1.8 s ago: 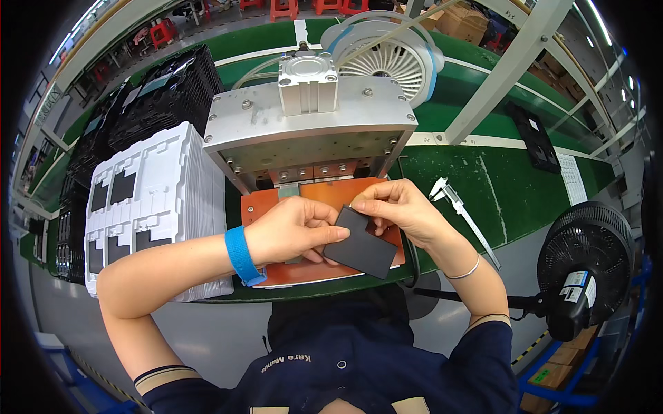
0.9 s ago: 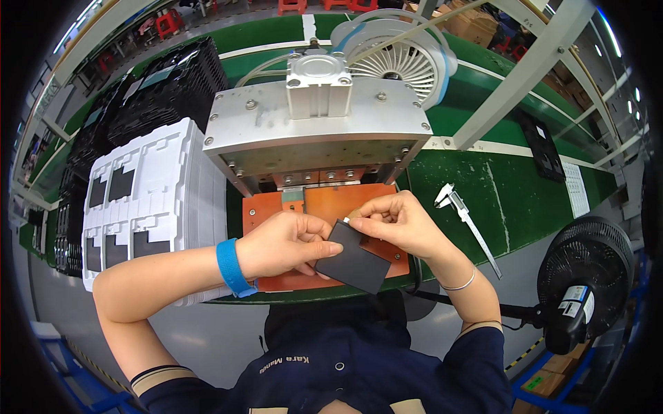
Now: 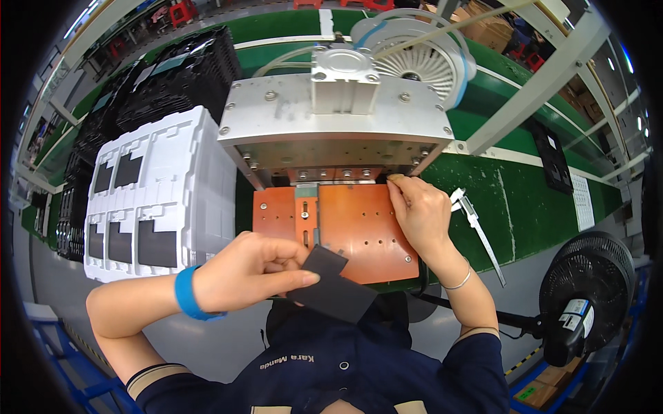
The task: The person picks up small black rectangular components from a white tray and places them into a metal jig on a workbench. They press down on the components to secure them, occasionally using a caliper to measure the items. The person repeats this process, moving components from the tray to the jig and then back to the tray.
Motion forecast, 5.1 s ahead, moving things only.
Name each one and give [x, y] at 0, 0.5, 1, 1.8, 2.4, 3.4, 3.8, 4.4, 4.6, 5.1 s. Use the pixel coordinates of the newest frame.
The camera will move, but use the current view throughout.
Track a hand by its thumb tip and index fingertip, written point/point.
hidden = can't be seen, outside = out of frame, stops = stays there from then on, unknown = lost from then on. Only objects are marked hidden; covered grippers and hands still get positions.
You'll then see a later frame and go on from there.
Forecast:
black notched rectangular component: [331, 288] [167, 149] [169, 156] stops
black notched rectangular component: [127, 171] [127, 171] [127, 171] [99, 146] [358, 235] [349, 243] [349, 223] stops
black notched rectangular component: [119, 243] [119, 243] [119, 243] [123, 241] hidden [163, 188] stops
left hand: [314, 281]/[309, 284] [152, 139]/[154, 144] [130, 221]/[124, 221] [127, 219]/[114, 226] [216, 155]/[191, 154] [308, 320]/[335, 261] [317, 307]/[331, 238] [319, 298]/[333, 236] unknown
right hand: [394, 185]/[394, 181] [359, 201]/[363, 194] [175, 181]/[166, 170] [128, 142]/[116, 120] [360, 237]/[366, 220] [350, 233]/[343, 205] [358, 251]/[358, 224] [357, 244]/[360, 219] [356, 244]/[360, 221] [361, 242]/[359, 218]

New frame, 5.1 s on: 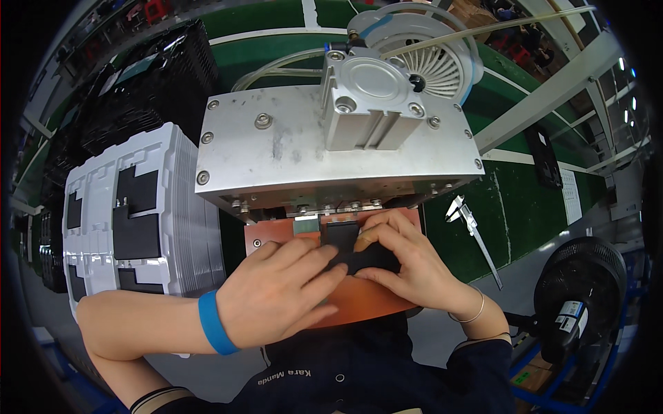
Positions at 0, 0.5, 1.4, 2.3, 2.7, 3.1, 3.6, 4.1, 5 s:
black notched rectangular component: [350, 248] [271, 243] [104, 204] [98, 205] stops
black notched rectangular component: [136, 234] [136, 234] [214, 326] [355, 270] [355, 275] [364, 276] [354, 273] [349, 271] [349, 241]
left hand: [329, 312]/[337, 271] [233, 264]/[245, 243] [101, 230]/[99, 201] [316, 346]/[348, 294] [313, 348]/[349, 293] [310, 348]/[350, 293] [312, 353]/[350, 299] [312, 351]/[349, 296] [319, 334]/[338, 262]
right hand: [365, 270]/[363, 247] [312, 295]/[314, 243] [260, 338]/[236, 328] [371, 285]/[365, 250] [347, 241]/[337, 217] [381, 245]/[383, 220] [368, 266]/[358, 254] [360, 262]/[345, 232] [364, 270]/[366, 244]

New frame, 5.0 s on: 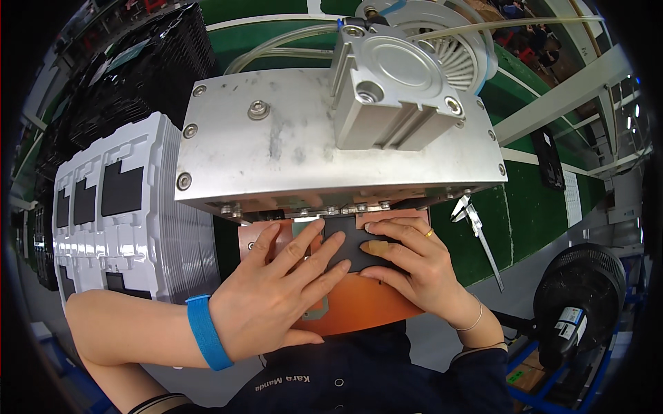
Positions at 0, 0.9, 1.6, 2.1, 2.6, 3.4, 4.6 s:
black notched rectangular component: [352, 244] [354, 254] [356, 252] [342, 268] [309, 314] [335, 317] [258, 388]
left hand: [319, 341]/[340, 266] [311, 348]/[342, 276] [321, 319]/[328, 280] [326, 282]/[327, 264] [292, 313]/[297, 301] [329, 313]/[327, 307] [228, 386]/[229, 381]
right hand: [367, 274]/[371, 247] [367, 281]/[373, 258] [374, 274]/[378, 250] [355, 285]/[367, 252] [365, 274]/[359, 249] [351, 280]/[350, 277] [390, 251]/[388, 233]

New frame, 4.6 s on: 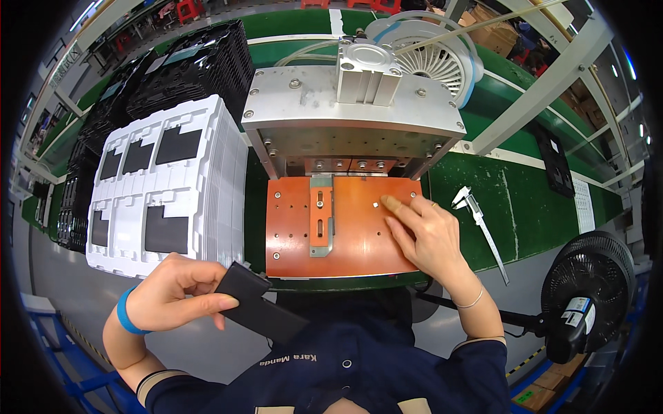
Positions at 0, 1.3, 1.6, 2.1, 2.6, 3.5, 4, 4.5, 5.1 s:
black notched rectangular component: [259, 304] [108, 227] [126, 226] stops
black notched rectangular component: [166, 231] [166, 231] [166, 231] [163, 228] [315, 204] [358, 241] [357, 236] [358, 216] [360, 210]
black notched rectangular component: [99, 229] [99, 229] [99, 229] [112, 229] [115, 202] [149, 178] stops
left hand: [232, 304]/[233, 304] [98, 223]/[103, 223] [120, 228]/[106, 215] [112, 202]/[112, 204] [122, 160]/[113, 179] [319, 301]/[346, 247] [317, 303]/[342, 247] [325, 296]/[343, 234] [327, 282]/[342, 228]
right hand: [391, 218]/[389, 200] [341, 200]/[334, 183] [202, 242]/[197, 213] [181, 243]/[190, 209] [339, 208]/[338, 181] [367, 229]/[352, 210] [361, 226]/[349, 202] [371, 245]/[374, 221] [369, 240]/[374, 214]

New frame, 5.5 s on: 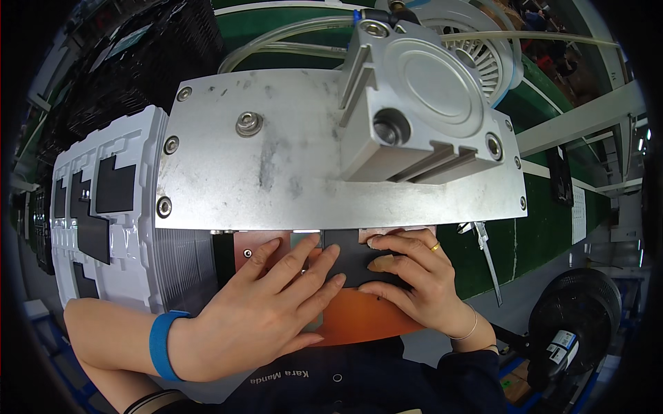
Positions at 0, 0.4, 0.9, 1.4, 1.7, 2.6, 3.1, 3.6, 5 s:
black notched rectangular component: [354, 258] [354, 253] [347, 291] [60, 262] [74, 262] [65, 281] stops
black notched rectangular component: [93, 236] [93, 236] [93, 236] [93, 236] [99, 224] [360, 289] [348, 293] [355, 291] [351, 260]
left hand: [314, 343]/[333, 283] [317, 335]/[335, 281] [321, 309]/[315, 291] [48, 263]/[45, 245] [71, 270]/[57, 256] [226, 334]/[238, 304] [305, 352]/[337, 312] [303, 357]/[334, 313] [317, 353]/[343, 292]
right hand: [365, 290]/[374, 267] [365, 283]/[374, 262] [361, 305]/[378, 276] [123, 260]/[99, 231] [124, 239]/[112, 215] [372, 295]/[371, 269] [354, 273]/[344, 253] [363, 291]/[364, 265] [362, 291]/[376, 273]

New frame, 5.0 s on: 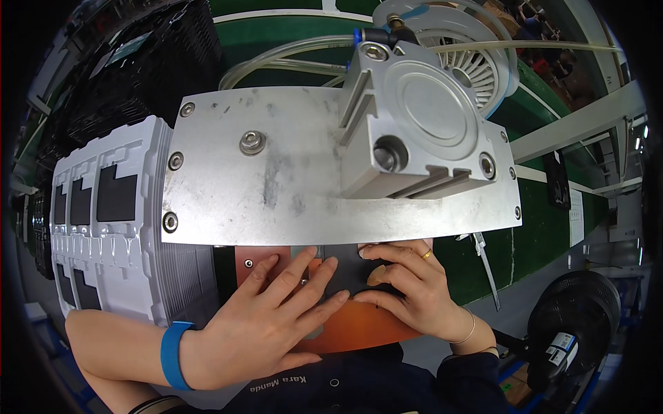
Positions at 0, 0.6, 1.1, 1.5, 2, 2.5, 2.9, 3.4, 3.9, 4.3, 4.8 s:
black notched rectangular component: [350, 269] [351, 268] [363, 278] [399, 285] [406, 283] [417, 286] [342, 402] [360, 365] [359, 352] [342, 285] [346, 300]
silver digital caliper: [483, 255] [483, 255] [483, 255] [483, 255] [483, 255] [483, 255] [483, 255] [483, 255] [483, 255] [477, 248] [480, 296]
left hand: [318, 360]/[342, 300] [316, 359]/[343, 300] [324, 345]/[342, 303] [312, 315]/[317, 302] [315, 321]/[307, 318] [337, 329]/[316, 324] [353, 352]/[326, 377] [338, 389]/[335, 384] [346, 373]/[358, 361] [350, 306]/[348, 283] [353, 315]/[353, 296]
right hand: [361, 298]/[375, 281] [361, 299]/[377, 283] [367, 292]/[378, 273] [403, 273]/[422, 253] [417, 267]/[430, 252] [423, 275]/[435, 262] [378, 413]/[392, 409] [401, 279]/[401, 261] [463, 243]/[467, 237] [473, 251]/[481, 240] [456, 303]/[486, 273]

